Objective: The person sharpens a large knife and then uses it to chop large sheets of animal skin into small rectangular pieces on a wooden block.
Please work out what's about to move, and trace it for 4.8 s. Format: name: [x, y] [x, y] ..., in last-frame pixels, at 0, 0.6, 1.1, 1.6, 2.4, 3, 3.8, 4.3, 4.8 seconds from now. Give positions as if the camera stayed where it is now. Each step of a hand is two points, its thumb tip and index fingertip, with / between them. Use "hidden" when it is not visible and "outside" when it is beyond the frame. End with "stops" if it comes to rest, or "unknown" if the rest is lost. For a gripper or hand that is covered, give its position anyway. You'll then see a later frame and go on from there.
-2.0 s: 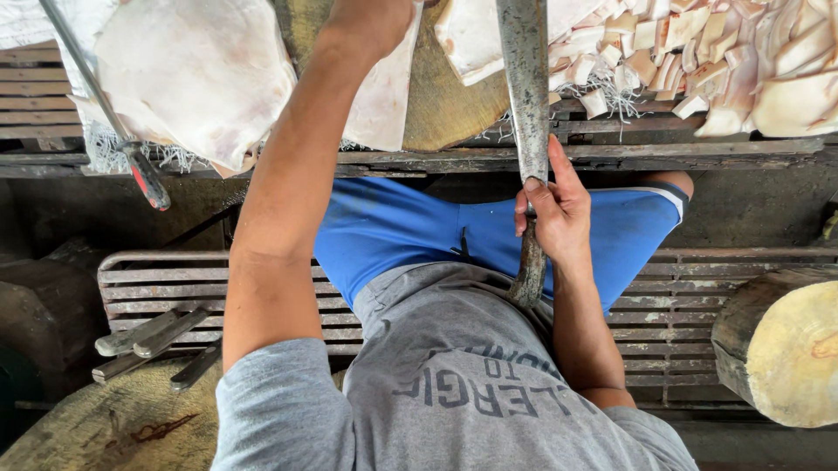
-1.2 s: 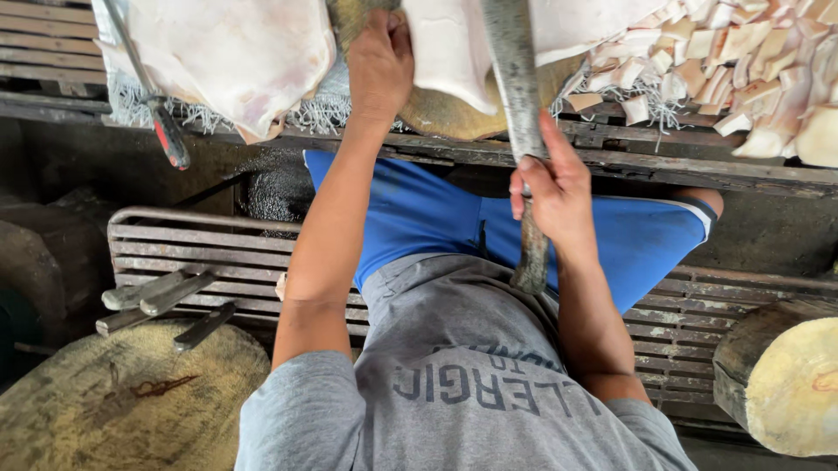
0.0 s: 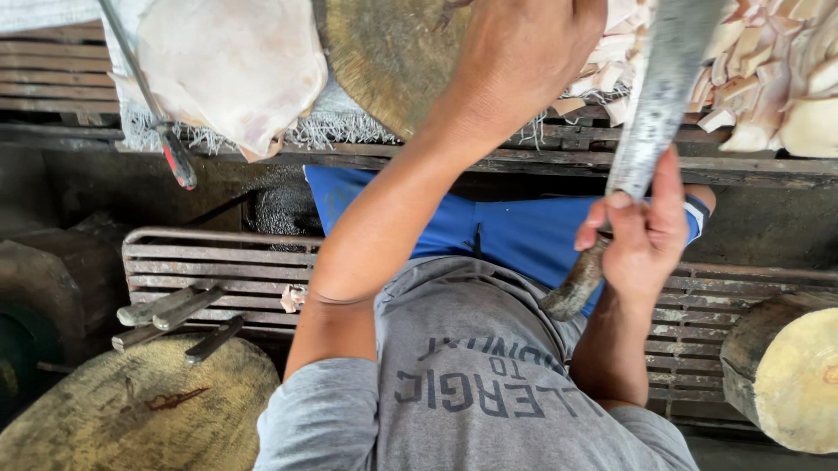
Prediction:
large machete knife: [647, 131] [550, 92] [532, 96] [524, 94] [511, 110] [417, 153] [336, 289] [335, 295] [334, 285]
pale animal skin sheet: [487, 47] [578, 11] [574, 8] [571, 7] [577, 12] stops
small skin scrap: hidden hidden hidden hidden [464, 30] [317, 181] [312, 309] [313, 309] [317, 302]
left hand: outside/[562, 3] [473, 23]/[468, 28] [474, 15]/[472, 24] [471, 19]/[469, 23] [464, 36]/[455, 38] [318, 190]/[312, 197] [325, 314]/[320, 321] [324, 311]/[320, 320] [331, 310]/[318, 319]
right hand: [615, 197]/[662, 148] [552, 155]/[569, 106] [539, 157]/[554, 105] [534, 154]/[546, 101] [537, 179]/[543, 129] [469, 197]/[450, 159] [376, 288]/[352, 272] [375, 292]/[350, 277] [379, 284]/[353, 268]

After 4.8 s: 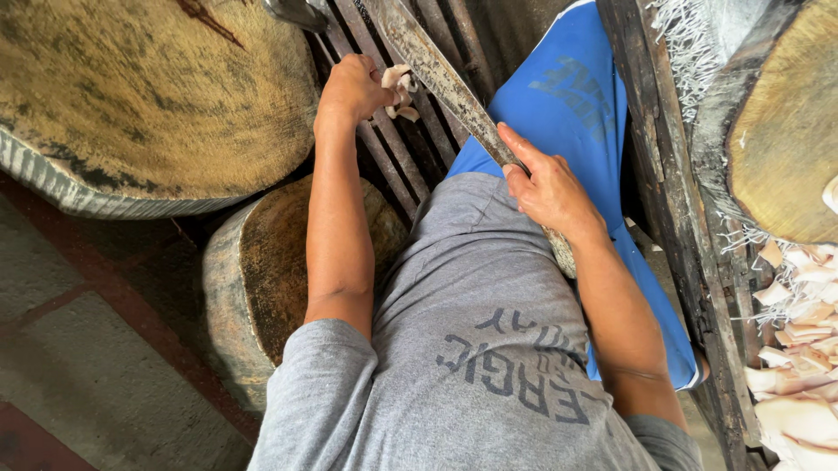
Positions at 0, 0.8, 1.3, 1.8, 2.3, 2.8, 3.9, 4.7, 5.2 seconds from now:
large machete knife: [469, 113] [784, 247] [809, 397] [813, 327] [794, 260] [796, 241] [812, 262] [822, 307] [834, 287]
folded animal skin sheet: hidden hidden hidden hidden hidden hidden outside [816, 187] [803, 180]
left hand: [397, 102]/[375, 91] [810, 165]/[803, 136] outside outside outside outside outside [777, 165]/[806, 123] [762, 165]/[777, 118]
right hand: [507, 171]/[501, 124] [710, 295]/[779, 278] [727, 395]/[783, 411] [728, 346]/[786, 347] [720, 293]/[778, 285] [715, 281]/[779, 270] [726, 293]/[794, 288] [714, 342]/[784, 352] [725, 330]/[806, 340]

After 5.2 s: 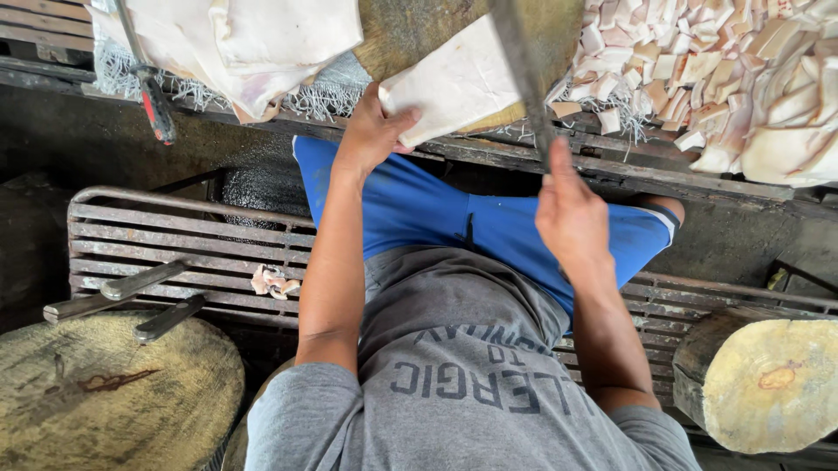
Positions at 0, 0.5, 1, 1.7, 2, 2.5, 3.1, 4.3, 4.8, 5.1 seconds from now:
large machete knife: [532, 98] [517, 100] [490, 105] [684, 130] [490, 105] [497, 103] hidden [470, 80] [519, 101] [508, 103]
folded animal skin sheet: [452, 81] [456, 84] [446, 88] [449, 89] [438, 114] [455, 82] [454, 80] [443, 77] hidden hidden
animal skin strip: hidden hidden hidden hidden hidden hidden hidden hidden [456, 80] [455, 96]
left hand: [418, 108]/[399, 83] [427, 108]/[418, 81] [428, 103]/[410, 82] [419, 111]/[403, 107] [419, 116]/[406, 96] [420, 98]/[403, 85] [422, 96]/[405, 78] [432, 76]/[407, 35] [442, 87]/[445, 69] [441, 104]/[437, 88]
right hand: [550, 183]/[566, 137] [539, 186]/[546, 147] [517, 196]/[526, 153] [563, 185]/[601, 146] [532, 197]/[536, 149] [518, 188]/[525, 147] [527, 177]/[530, 155] [521, 183]/[526, 139] [536, 181]/[549, 137] [529, 186]/[541, 141]

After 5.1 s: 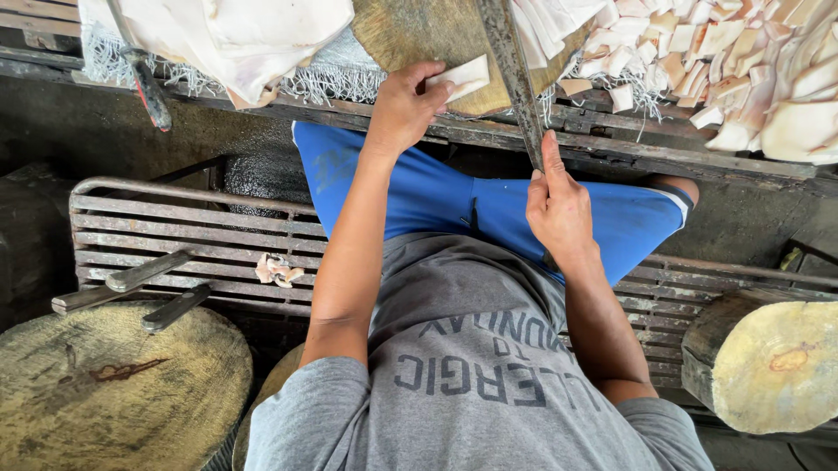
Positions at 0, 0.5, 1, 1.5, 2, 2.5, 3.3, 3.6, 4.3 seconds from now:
large machete knife: [517, 85] [485, 79] [656, 85] [611, 94] [571, 90] [552, 103] [549, 85] [569, 81] [490, 76]
animal skin strip: hidden hidden [490, 28] [490, 28] [490, 28] outside [454, 73] [456, 74] [458, 79]
left hand: [446, 87]/[441, 70] [433, 89]/[431, 73] [439, 84]/[430, 69] [442, 80]/[426, 71] [451, 49]/[455, 4] outside [435, 88]/[430, 76] [432, 84]/[429, 68] [446, 81]/[438, 66]
right hand: [538, 173]/[552, 126] [532, 182]/[544, 140] [582, 186]/[632, 160] [586, 193]/[625, 158] [576, 174]/[598, 126] [562, 198]/[584, 153] [561, 177]/[581, 132] [556, 179]/[593, 149] [530, 187]/[538, 140]

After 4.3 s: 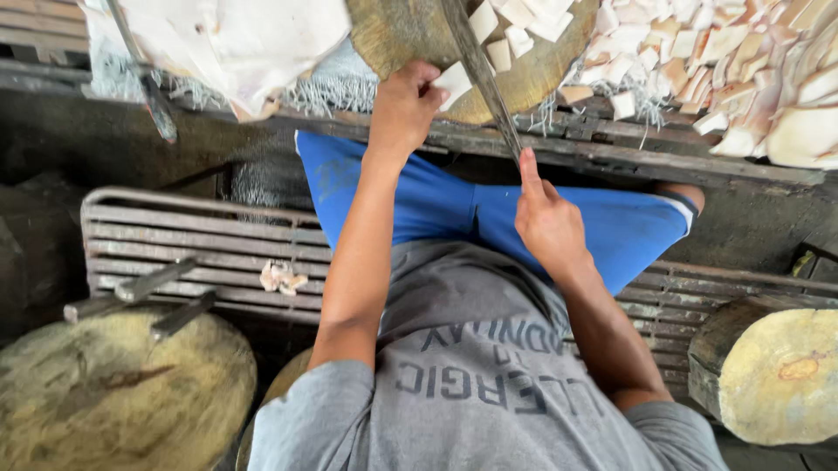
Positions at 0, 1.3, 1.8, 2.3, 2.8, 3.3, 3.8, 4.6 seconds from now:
large machete knife: [484, 81] [614, 101] [605, 98] [467, 96] [536, 88] [500, 80] [479, 80] [591, 89]
animal skin strip: hidden hidden hidden outside [453, 88] [450, 87] [446, 97] [444, 90]
right hand: [526, 190]/[532, 143] [594, 179]/[628, 136] [590, 186]/[622, 141] [524, 205]/[527, 162] [553, 178]/[567, 135] [538, 187]/[543, 143] [523, 193]/[528, 144] [576, 202]/[608, 169]

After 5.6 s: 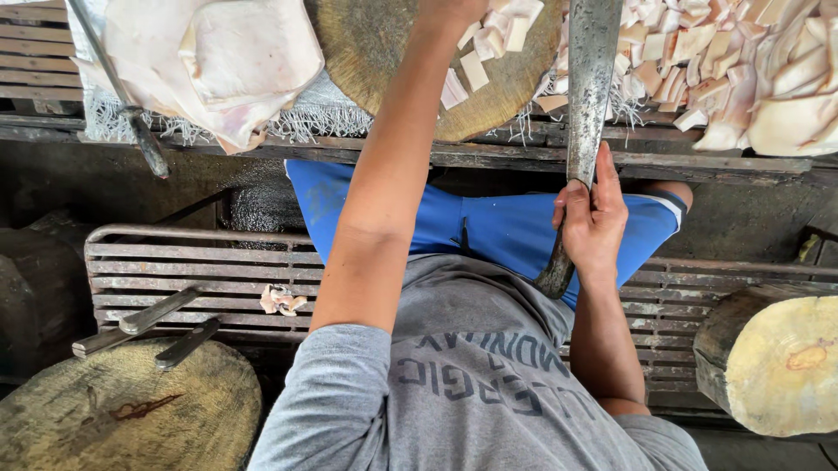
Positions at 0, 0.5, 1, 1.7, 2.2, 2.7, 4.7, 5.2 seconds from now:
large machete knife: [587, 111] [582, 117] [446, 112] [552, 96] [570, 97] [556, 101] [569, 119] [567, 114]
animal skin strip: hidden hidden [381, 27] [411, 115] [411, 110] [410, 109] hidden hidden
right hand: [575, 187]/[603, 142] [577, 202]/[600, 158] [511, 211]/[509, 171] [532, 199]/[567, 172] [543, 204]/[579, 173] [540, 208]/[571, 180] [564, 193]/[589, 147] [562, 202]/[586, 158]

